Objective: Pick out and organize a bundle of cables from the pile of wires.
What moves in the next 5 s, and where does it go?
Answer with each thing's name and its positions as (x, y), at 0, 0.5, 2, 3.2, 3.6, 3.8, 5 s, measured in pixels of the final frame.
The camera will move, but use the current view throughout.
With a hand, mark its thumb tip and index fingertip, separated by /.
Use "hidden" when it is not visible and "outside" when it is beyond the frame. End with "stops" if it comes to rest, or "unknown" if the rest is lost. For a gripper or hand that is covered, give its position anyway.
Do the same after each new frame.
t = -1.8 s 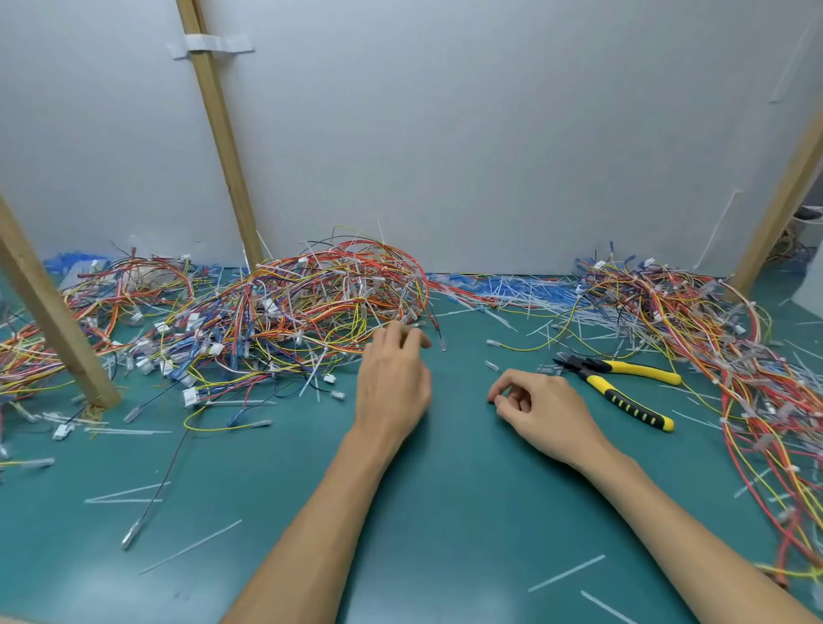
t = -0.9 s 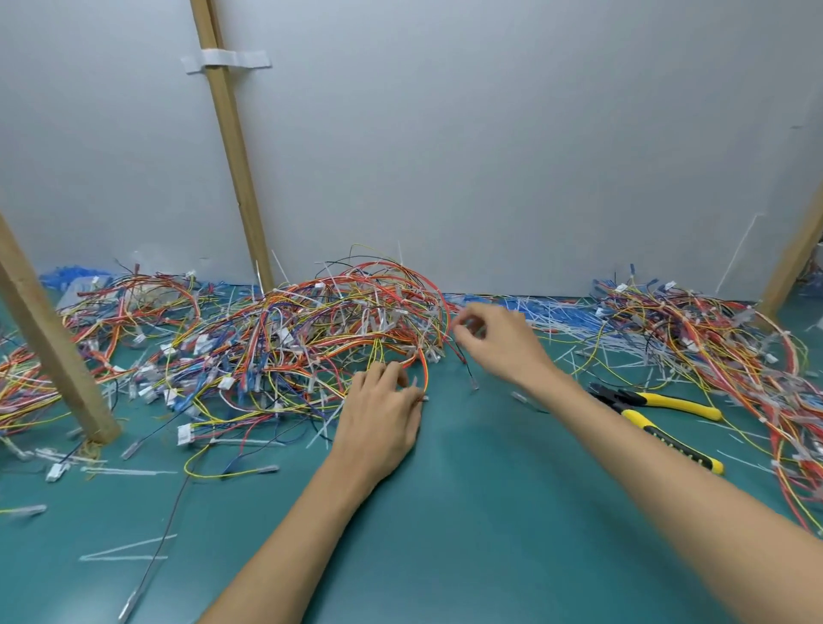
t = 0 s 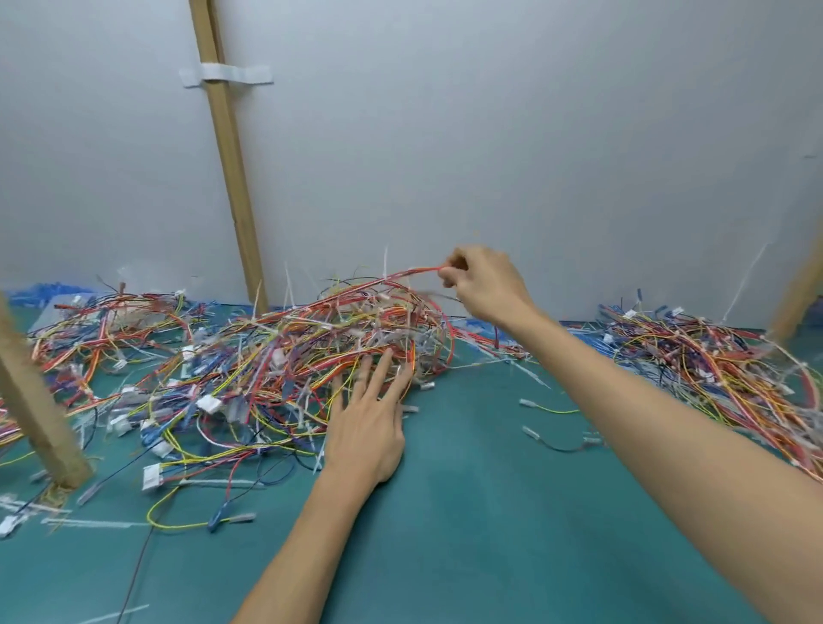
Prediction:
red and yellow cable bundle: (401, 275) (487, 231) (551, 448) (570, 483) (574, 498) (574, 501) (572, 495)
left hand: (397, 400)/(407, 356) (379, 396)/(390, 356) (388, 406)/(397, 380) (475, 386)/(491, 370) (498, 409)/(517, 387) (483, 412)/(513, 410) (443, 389)/(463, 411)
right hand: (444, 267)/(440, 275) (612, 207)/(599, 206) (487, 370)/(485, 377) (566, 410)/(565, 406) (593, 408)/(597, 399) (592, 409)/(597, 397) (590, 410)/(594, 388)

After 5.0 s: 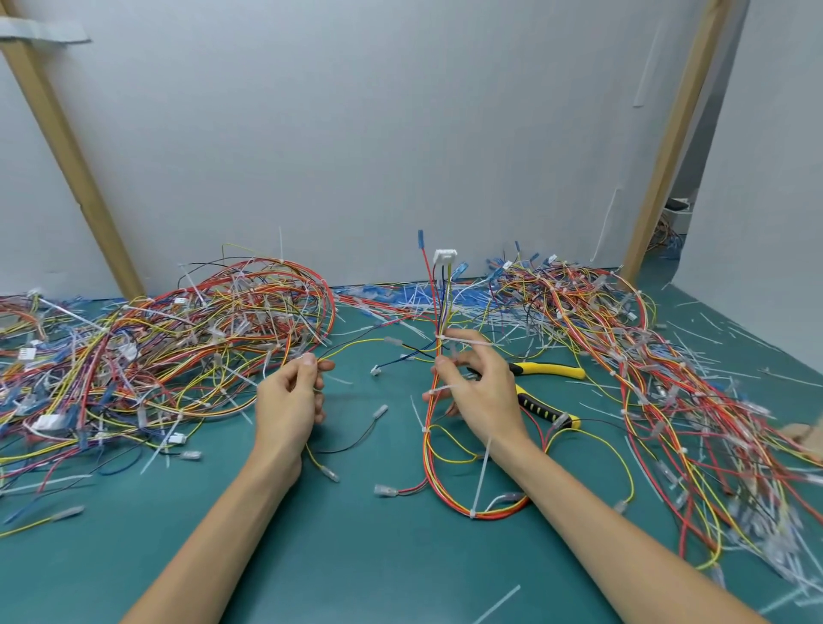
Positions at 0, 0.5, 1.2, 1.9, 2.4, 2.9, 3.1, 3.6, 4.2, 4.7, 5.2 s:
red and yellow cable bundle: (428, 431) (417, 433) (424, 430) (407, 447) (393, 458) (386, 462) (386, 460) (386, 463) (387, 467) (388, 460) (414, 427)
left hand: (309, 353)/(331, 372) (314, 356)/(335, 375) (319, 358)/(341, 376) (418, 366)/(421, 374) (403, 382)/(395, 385) (403, 376)/(399, 376) (403, 369)/(399, 369) (406, 368)/(398, 376) (406, 378)/(405, 374) (405, 372)/(399, 373) (342, 354)/(342, 318)
right hand: (440, 353)/(440, 333) (448, 343)/(422, 349) (449, 348)/(437, 349) (423, 366)/(425, 373) (408, 388)/(414, 401) (411, 379)/(419, 399) (413, 374)/(422, 394) (414, 373)/(417, 387) (413, 383)/(421, 405) (415, 376)/(425, 397) (460, 351)/(452, 366)

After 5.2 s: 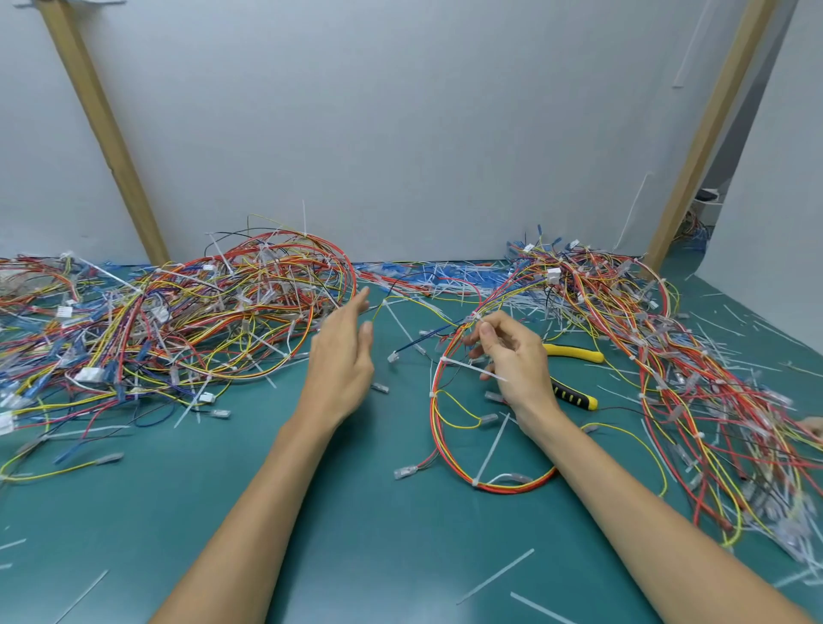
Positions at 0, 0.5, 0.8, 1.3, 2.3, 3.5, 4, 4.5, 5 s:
left hand: (366, 325)/(366, 290) (368, 323)/(371, 297) (401, 326)/(413, 336) (404, 326)/(413, 329) (410, 351)/(412, 347) (420, 330)/(425, 317) (420, 350)/(428, 355) (444, 351)/(451, 351) (432, 353)/(439, 352)
right hand: (482, 327)/(473, 341) (473, 329)/(463, 347) (495, 332)/(480, 342) (440, 337)/(431, 330) (422, 362)/(426, 378) (470, 321)/(457, 332) (510, 306)/(460, 325) (449, 348)/(447, 335) (436, 351)/(456, 368)

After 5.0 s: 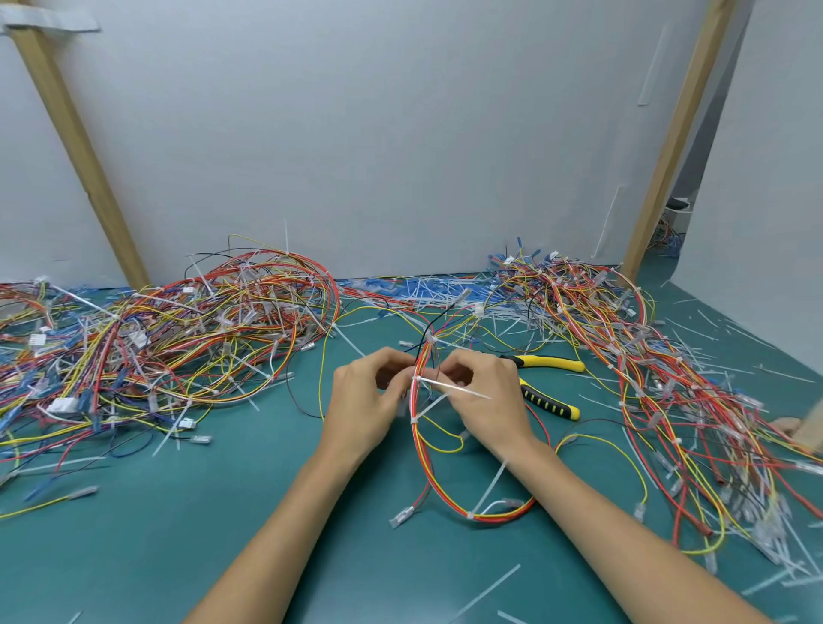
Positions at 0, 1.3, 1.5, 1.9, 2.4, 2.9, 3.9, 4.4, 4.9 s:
red and yellow cable bundle: (414, 422) (406, 433) (411, 436) (423, 435) (439, 421) (395, 433) (394, 438) (388, 438) (375, 441)
left hand: (415, 369)/(421, 368) (420, 379)/(412, 382) (425, 381)/(417, 388) (431, 375)/(417, 387) (436, 364)/(432, 376) (405, 363)/(405, 364) (402, 364)/(405, 356) (400, 362)/(409, 361) (393, 366)/(403, 366)
right hand: (419, 367)/(440, 383) (422, 377)/(429, 384) (424, 377)/(429, 383) (431, 378)/(442, 385) (449, 363)/(449, 369) (416, 368)/(421, 379) (415, 367)/(417, 387) (416, 365)/(414, 387) (408, 372)/(406, 391)

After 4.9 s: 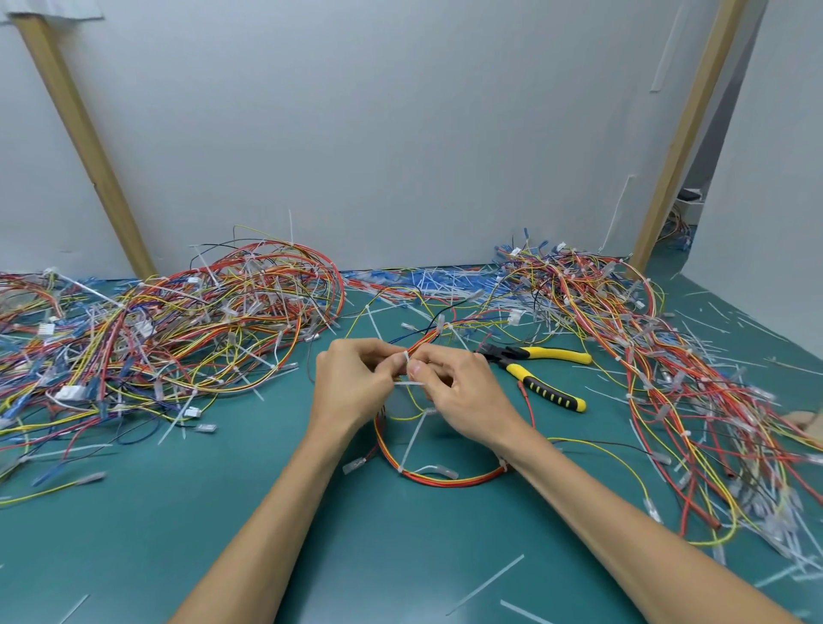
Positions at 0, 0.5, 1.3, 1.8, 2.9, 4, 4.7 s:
red and yellow cable bundle: (379, 431) (380, 427) (392, 430) (389, 436) (394, 429) (419, 407) (415, 415)
left hand: (398, 356)/(407, 356) (403, 352)/(404, 355) (409, 371)/(396, 368) (404, 389)/(416, 383) (407, 354)/(423, 362) (371, 329)/(373, 310) (419, 361)/(422, 350)
right hand: (412, 362)/(410, 381) (419, 356)/(429, 384) (416, 368)/(429, 381) (412, 388)/(431, 402) (421, 371)/(432, 389) (449, 343)/(456, 370) (452, 339)/(450, 350)

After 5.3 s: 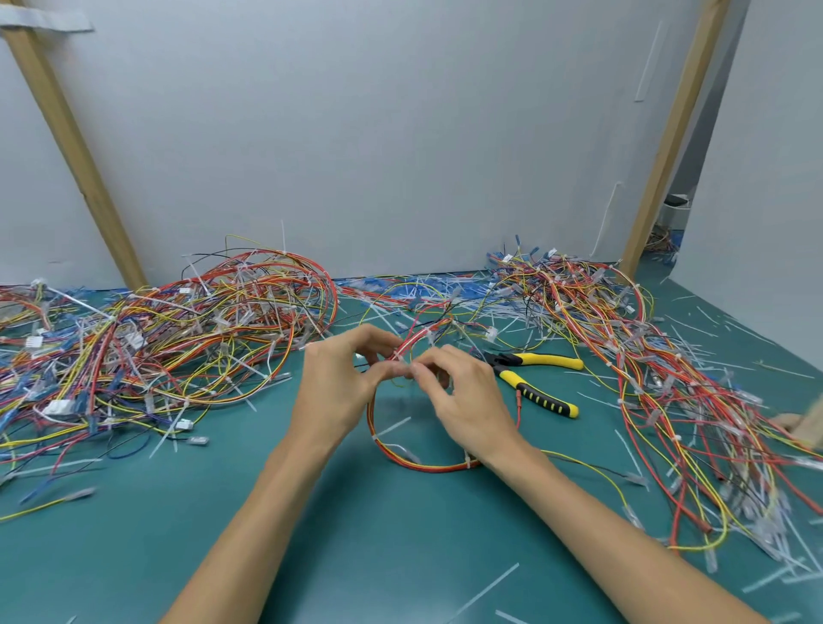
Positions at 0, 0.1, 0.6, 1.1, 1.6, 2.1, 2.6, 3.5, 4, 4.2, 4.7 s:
red and yellow cable bundle: (372, 422) (374, 425) (380, 433) (384, 431) (388, 426) (384, 426) (379, 415) (440, 391) (438, 392) (435, 391) (423, 400)
left hand: (408, 365)/(401, 346) (404, 364)/(400, 350) (396, 377)/(400, 374) (400, 376)/(403, 378) (398, 359)/(399, 372) (402, 362)/(404, 369) (382, 349)/(389, 358) (398, 360)/(412, 367) (416, 369)/(421, 370) (417, 369)/(421, 373) (409, 375)/(415, 388)
right hand: (413, 364)/(410, 374) (413, 366)/(412, 377) (411, 378)/(427, 400) (412, 378)/(433, 399) (421, 375)/(433, 392) (417, 373)/(428, 390) (441, 347)/(434, 341) (443, 351)/(434, 363) (436, 348)/(435, 362) (439, 346)/(437, 363) (425, 356)/(426, 373)

